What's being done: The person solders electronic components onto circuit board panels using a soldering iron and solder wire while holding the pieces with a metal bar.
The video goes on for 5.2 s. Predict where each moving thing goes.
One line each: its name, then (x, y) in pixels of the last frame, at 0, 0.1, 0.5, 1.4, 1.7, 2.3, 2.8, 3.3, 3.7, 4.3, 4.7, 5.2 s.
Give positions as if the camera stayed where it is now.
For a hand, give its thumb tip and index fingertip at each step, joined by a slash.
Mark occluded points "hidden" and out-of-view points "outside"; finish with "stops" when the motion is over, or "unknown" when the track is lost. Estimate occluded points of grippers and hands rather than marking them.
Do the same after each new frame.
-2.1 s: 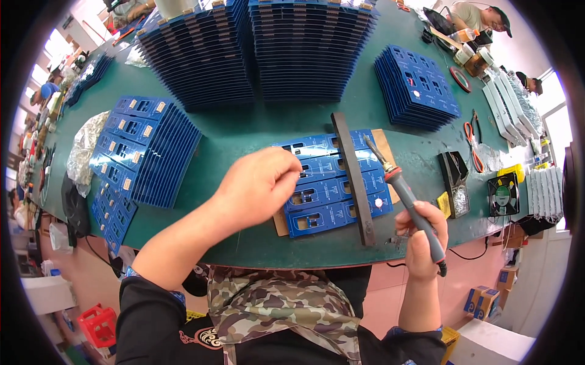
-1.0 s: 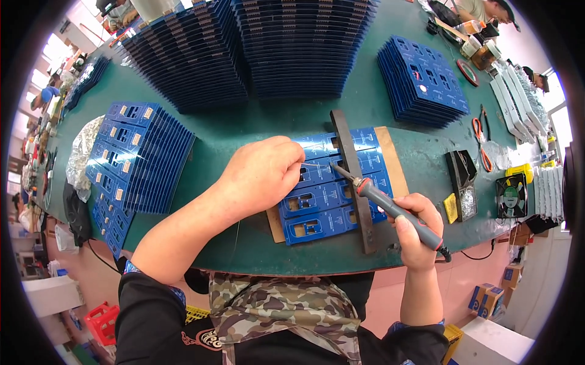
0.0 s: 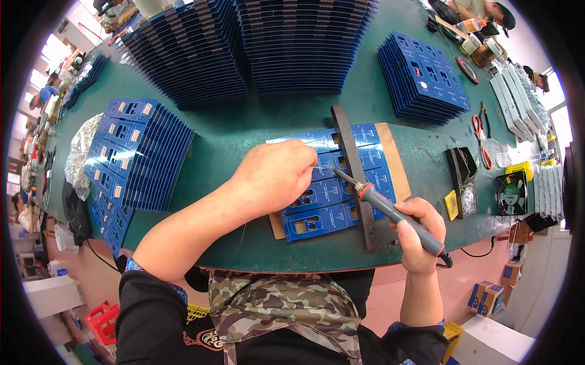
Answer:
grey soldering iron with red collar: (383, 204) (383, 206) (417, 208) (389, 204) (383, 204) (387, 216) (391, 228) (387, 230) (386, 235) (410, 244) (382, 245) (410, 250)
thin silver solder wire: (318, 166) (318, 168) (329, 219) (306, 158) (315, 160) (317, 175) (318, 182) (326, 185) (330, 189) (329, 223) (364, 278) (320, 219)
left hand: (307, 169)/(305, 166) (307, 171)/(305, 168) (320, 224)/(322, 219) (298, 162)/(295, 160) (305, 163)/(301, 161) (308, 177)/(305, 175) (311, 186)/(307, 183) (317, 188)/(313, 184) (321, 191)/(317, 187) (319, 228)/(320, 224) (354, 284)/(360, 278) (312, 226)/(313, 222)
right hand: (400, 226)/(400, 208) (400, 227)/(400, 209) (423, 258)/(429, 220) (393, 225)/(401, 203) (390, 224)/(396, 205) (395, 239)/(401, 220) (398, 250)/(408, 236) (393, 249)/(403, 236) (392, 255)/(402, 241) (411, 277)/(427, 252) (362, 279)/(387, 262) (413, 298)/(419, 259)

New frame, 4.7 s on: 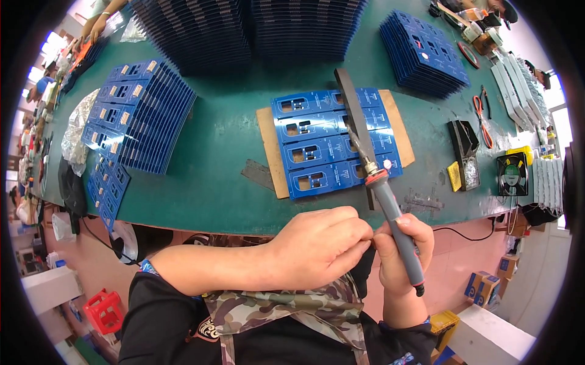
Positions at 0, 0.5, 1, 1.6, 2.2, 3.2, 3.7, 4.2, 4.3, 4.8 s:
grey soldering iron with red collar: (389, 204) (418, 210) (399, 216) (396, 218) (396, 223) (402, 234) (462, 177) (425, 130) stops
thin silver solder wire: (372, 239) (324, 176) (325, 169) (327, 170) (337, 177) (377, 263) (358, 101) (355, 91) (357, 91) (361, 93)
left hand: (362, 247)/(368, 239) (316, 183)/(317, 179) (313, 172)/(314, 168) (315, 173)/(316, 170) (325, 182)/(325, 177) (366, 270)/(366, 263) (344, 105)/(345, 104) (345, 88)/(345, 87) (346, 88)/(346, 88) (350, 90)/(349, 92)
right hand: (369, 242)/(396, 221) (424, 262)/(428, 221) (413, 247)/(413, 220) (410, 245)/(412, 222) (410, 249)/(413, 229) (381, 263)/(408, 251) (466, 208)/(472, 179) (433, 144)/(435, 133) stops

